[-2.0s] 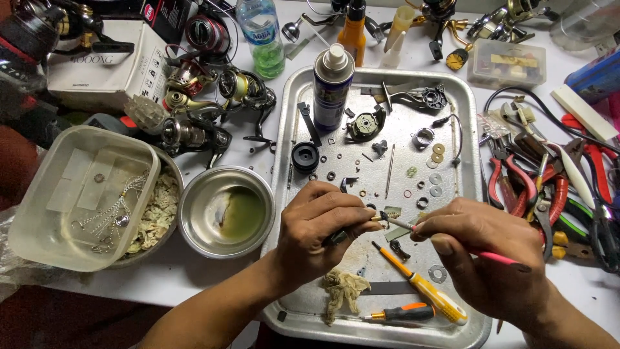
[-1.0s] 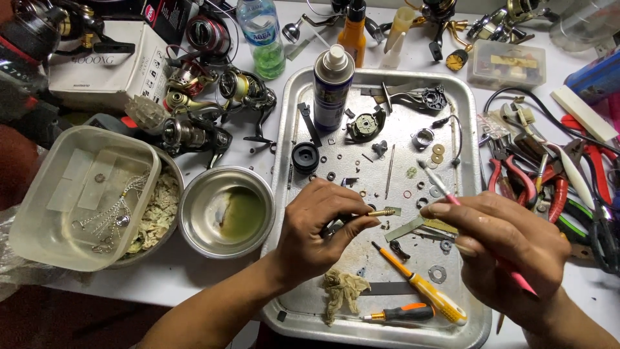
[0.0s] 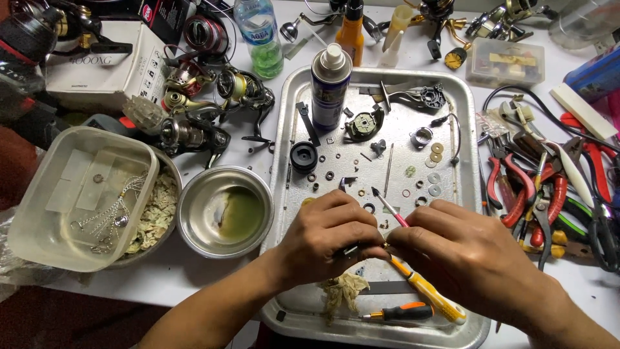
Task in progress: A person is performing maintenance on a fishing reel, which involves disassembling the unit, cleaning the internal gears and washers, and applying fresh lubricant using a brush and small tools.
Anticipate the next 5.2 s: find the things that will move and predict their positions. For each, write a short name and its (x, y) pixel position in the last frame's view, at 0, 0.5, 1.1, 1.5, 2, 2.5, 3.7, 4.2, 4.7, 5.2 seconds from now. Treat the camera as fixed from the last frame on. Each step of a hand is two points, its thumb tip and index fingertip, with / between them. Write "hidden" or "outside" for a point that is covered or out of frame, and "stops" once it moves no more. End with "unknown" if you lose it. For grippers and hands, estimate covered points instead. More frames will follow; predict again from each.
pink-handled brush: (403, 222) (406, 230) (455, 191) (463, 189) (468, 194) (469, 201) (425, 231) (425, 215) (411, 202) (410, 201)
black reel body: (347, 250) (342, 241) (348, 209) (345, 203) (356, 212) (366, 222) (373, 228) (359, 224) (349, 222) (350, 223)
brass pinion gear: (386, 246) (399, 227) (414, 204) (415, 199) (416, 207) (414, 215) (386, 242) (386, 228) (383, 219) (383, 221)
left hand: (389, 256)/(380, 238) (389, 271)/(373, 234) (337, 180)/(365, 188) (369, 219)/(362, 184) (380, 234)/(369, 187) (378, 243)/(386, 208) (375, 254)/(357, 199) (378, 247)/(346, 208) (377, 244)/(338, 217) (379, 244)/(343, 211)
right hand: (384, 254)/(392, 239) (391, 262)/(396, 252) (423, 212)/(421, 201) (429, 206)/(427, 191) (433, 217)/(437, 198) (435, 225)/(434, 208) (396, 256)/(394, 241) (395, 242)/(395, 223) (392, 226)/(389, 211) (391, 229)/(388, 212)

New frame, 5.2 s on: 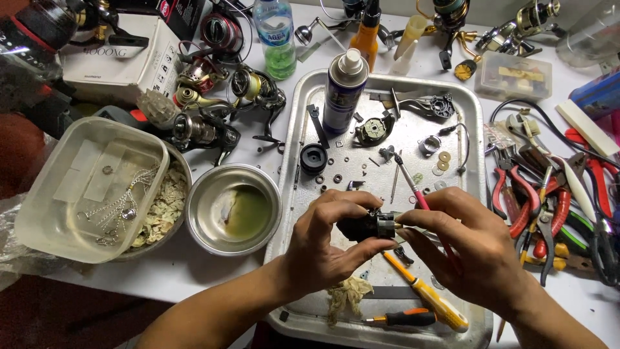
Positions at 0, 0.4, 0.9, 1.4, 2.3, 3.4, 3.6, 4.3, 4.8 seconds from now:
pink-handled brush: (425, 207) (417, 207) (417, 207) (414, 205) (426, 208) (418, 205) (424, 205) (419, 207) (410, 205)
right hand: (405, 234)/(403, 217) (405, 230)/(405, 222) (404, 230)/(402, 220) (405, 227)/(405, 222) (406, 231)/(409, 218) (404, 227)/(406, 222) (406, 232)/(408, 220) (404, 231)/(408, 225) (403, 232)/(407, 231)

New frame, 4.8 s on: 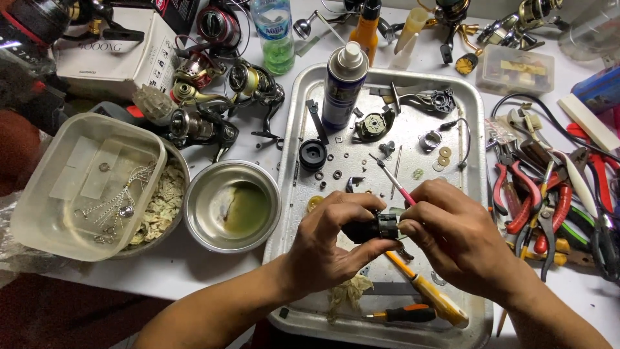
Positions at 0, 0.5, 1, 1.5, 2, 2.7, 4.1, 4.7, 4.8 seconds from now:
pink-handled brush: (410, 201) (420, 201) (419, 200) (413, 199) (419, 199) (419, 200) (434, 187) (418, 186) (416, 188)
black reel body: (370, 228) (369, 227) (369, 227) (369, 227) (369, 228) (369, 228) (365, 204) (351, 212) (349, 211)
brass pinion gear: (398, 225) (398, 225) (398, 225) (398, 226) (398, 225) (398, 226) (377, 203) (352, 205) (351, 204)
left hand: (396, 247)/(367, 215) (397, 248)/(367, 216) (396, 246)/(366, 216) (396, 246)/(366, 216) (397, 247)/(367, 215) (398, 249)/(365, 217) (371, 217)/(355, 184) (340, 211)/(355, 196) (338, 209)/(354, 196)
right hand: (402, 228)/(406, 227) (406, 230)/(405, 220) (405, 229)/(404, 219) (406, 224)/(407, 220) (406, 229)/(406, 219) (407, 232)/(405, 221) (413, 239)/(407, 191) (429, 215)/(396, 191) (428, 215)/(393, 195)

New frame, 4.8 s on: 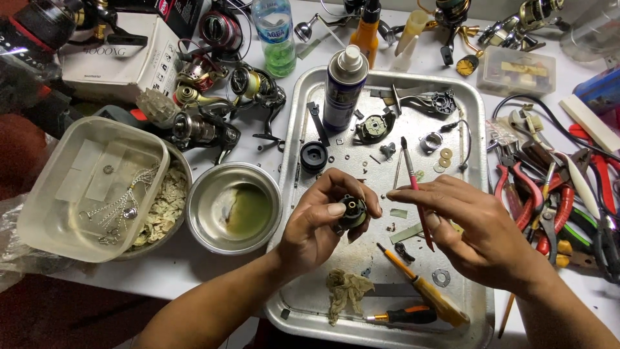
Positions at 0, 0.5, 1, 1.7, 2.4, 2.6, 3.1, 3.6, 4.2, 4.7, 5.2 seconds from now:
pink-handled brush: (417, 190) (377, 200) (372, 205) (334, 219) stops
black reel body: (350, 212) (317, 179) (301, 164) (311, 165) (321, 171) (319, 169) (356, 216) (370, 244) (373, 253) (372, 259) (375, 290)
brass pinion gear: (352, 206) (314, 165) (298, 153) (309, 155) (318, 161) (316, 160) (355, 215) (375, 252) (380, 256) (383, 263) (386, 292)
left hand: (340, 211)/(355, 198) (311, 189)/(319, 162) (312, 185)/(302, 151) (321, 183)/(311, 153) (329, 187)/(325, 154) (323, 187)/(321, 154) (357, 234)/(363, 207) (364, 262)/(392, 208) (364, 267)/(402, 204) (366, 276)/(408, 209) (367, 300)/(414, 294)
right hand: (428, 216)/(394, 197) (392, 236)/(390, 225) (380, 229)/(381, 220) (339, 232)/(354, 239) (349, 230)/(360, 222) (390, 202)/(403, 205) (433, 205)/(437, 190) (415, 248)/(426, 236) (393, 278)/(374, 232) (420, 260)/(407, 215) (402, 195)/(403, 186)

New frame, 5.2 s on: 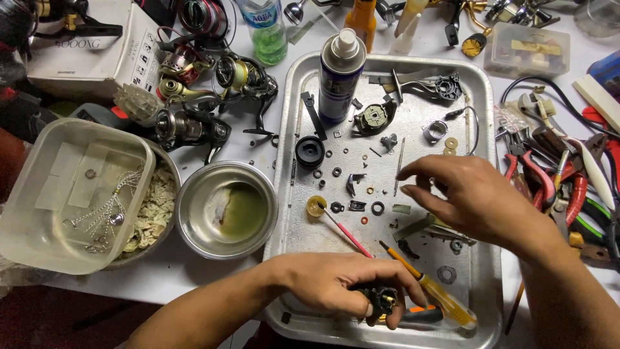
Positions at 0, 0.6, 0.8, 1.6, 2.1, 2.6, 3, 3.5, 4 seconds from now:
black reel body: (378, 299) (377, 295) (376, 294) (360, 258) (349, 215) (340, 205) (336, 202) (339, 206) (341, 207)
brass pinion gear: (389, 301) (388, 294) (386, 294) (367, 248) (349, 204) (338, 190) (334, 187) (338, 192) (340, 193)
small metal bearing: (318, 174) (318, 174) (327, 178) (334, 173) (393, 221) (374, 204) (367, 214) (371, 222) (370, 221)
left hand: (370, 311)/(420, 301) (365, 306)/(415, 302) (364, 306)/(414, 303) (361, 287)/(399, 262) (385, 233)/(376, 209) (366, 223)/(357, 198) (364, 221)/(354, 197) (366, 227)/(355, 201) (367, 226)/(356, 202)
right hand: (405, 193)/(406, 183) (341, 192)/(325, 175) (349, 181)/(343, 173) (336, 185)/(347, 170) (401, 223)/(395, 218) (403, 243)/(387, 208) (407, 255)/(393, 214) (415, 263)/(399, 217) (395, 265)/(390, 222)

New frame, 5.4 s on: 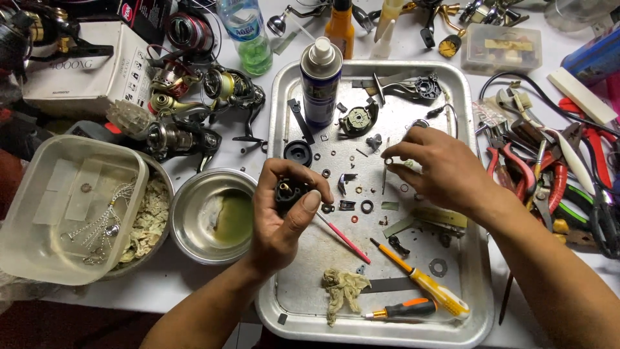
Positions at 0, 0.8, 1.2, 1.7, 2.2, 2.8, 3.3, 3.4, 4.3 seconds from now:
black reel body: (288, 192) (284, 190) (281, 194) (265, 200) (260, 194) (304, 223) (316, 230) stops
brass pinion gear: (283, 186) (277, 182) (280, 184) (262, 198) (255, 191) (307, 230) hidden hidden hidden
small metal bearing: (317, 156) (317, 156) (317, 156) (317, 156) (326, 174) (346, 214) (320, 235) stops
left hand: (315, 192)/(309, 181) (302, 184)/(299, 172) (273, 197)/(289, 176) (210, 196)/(274, 177) (212, 185)/(271, 170) (278, 234)/(320, 199) (296, 243)/(336, 202) (295, 243)/(336, 203) (292, 248)/(338, 204)

